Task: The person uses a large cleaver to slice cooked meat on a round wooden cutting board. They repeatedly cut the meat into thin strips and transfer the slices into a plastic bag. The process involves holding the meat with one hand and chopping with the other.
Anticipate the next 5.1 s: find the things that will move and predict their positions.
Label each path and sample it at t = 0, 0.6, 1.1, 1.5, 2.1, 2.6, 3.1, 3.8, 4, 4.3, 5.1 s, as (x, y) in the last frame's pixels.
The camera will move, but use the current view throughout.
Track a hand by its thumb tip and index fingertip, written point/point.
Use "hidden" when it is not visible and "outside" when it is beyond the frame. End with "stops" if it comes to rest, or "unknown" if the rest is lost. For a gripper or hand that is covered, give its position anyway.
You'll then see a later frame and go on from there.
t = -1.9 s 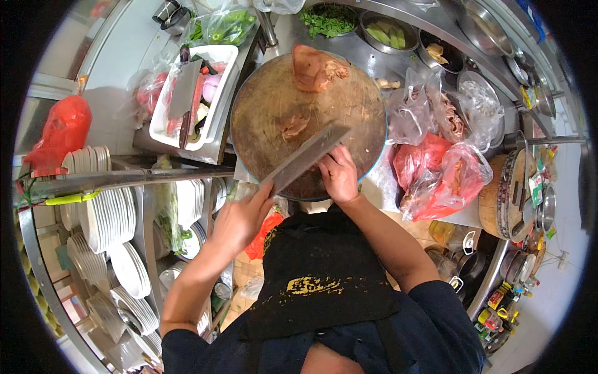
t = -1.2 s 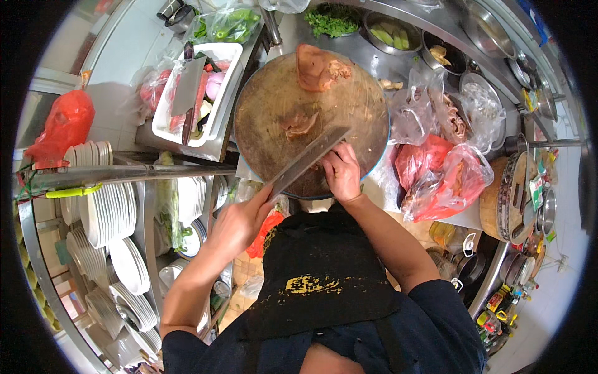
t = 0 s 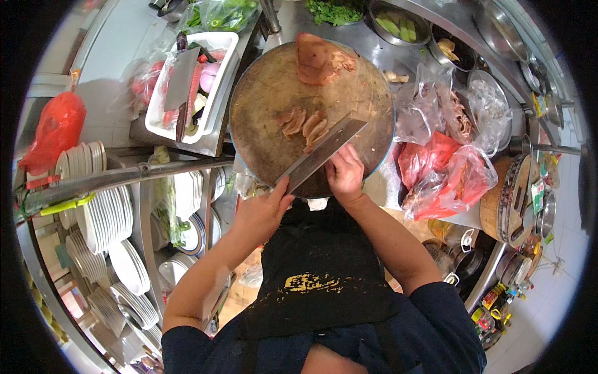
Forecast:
large steel cleaver: (322, 151) (309, 166) (308, 166) (323, 153) (308, 168) (314, 136) (309, 161) (311, 159) (330, 138) (309, 157) (315, 158)
left hand: (287, 198)/(285, 179) (273, 214)/(272, 195) (270, 211)/(270, 195) (289, 198)/(287, 182) (271, 214)/(271, 198) (279, 182)/(276, 173) (269, 212)/(258, 210) (275, 204)/(263, 200) (296, 182)/(285, 179) (276, 198)/(266, 194) (282, 200)/(271, 198)

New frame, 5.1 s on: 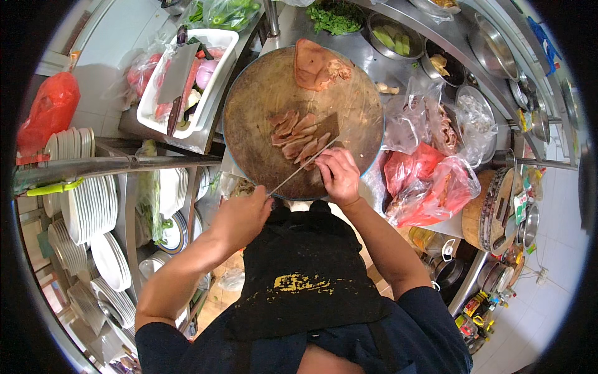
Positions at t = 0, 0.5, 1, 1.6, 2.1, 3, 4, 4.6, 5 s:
large steel cleaver: (305, 160) (308, 154) (288, 121) (280, 149) (431, 151) (249, 139) (292, 93) (293, 112) (285, 97)
pile of thin meat slices: (297, 137) (297, 137) (312, 153) (289, 132) (454, 132) (443, 116) (444, 126) stops
small dark chunk of cooked meat: (320, 161) (327, 159) (333, 151) hidden hidden hidden hidden hidden hidden
large slab of cooked meat: (319, 65) (319, 65) (319, 65) (319, 65) (319, 65) (319, 65) (303, 105) (295, 115) (307, 106)
left hand: (271, 200)/(260, 197) (281, 194)/(269, 191) (266, 168)/(266, 180) (267, 188)/(266, 197) (412, 182)/(404, 188) (249, 198)/(243, 196) (282, 155)/(272, 156) (290, 156)/(279, 158) (272, 143)/(263, 143)
right hand: (321, 163)/(321, 159) (327, 162)/(325, 159) (331, 154)/(335, 146) (280, 129)/(289, 113) (441, 119)/(443, 116) (440, 122)/(443, 112) (320, 120)/(326, 101) (297, 59)/(287, 57) (302, 96)/(307, 78)

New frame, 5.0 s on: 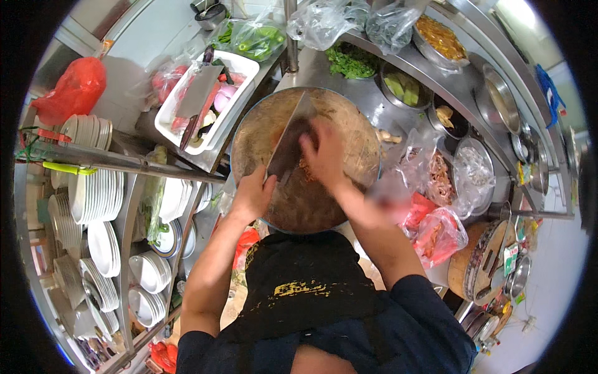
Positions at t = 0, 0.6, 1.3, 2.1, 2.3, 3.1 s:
large steel cleaver: (290, 138) (289, 147) (306, 175) (319, 166) (315, 167) (298, 195)
large slab of cooked meat: (308, 150) (316, 155) (317, 149) (319, 184) (319, 181) (319, 196)
left hand: (272, 178)/(264, 177) (271, 187)/(268, 192) (282, 215)/(275, 192) (294, 203)/(285, 180) (287, 205)/(280, 182) (273, 231)/(266, 206)
right hand: (305, 139)/(313, 123) (305, 185)/(308, 168) (310, 198)/(315, 182) (310, 196)/(313, 182) (310, 195)/(313, 181) (311, 200)/(313, 189)

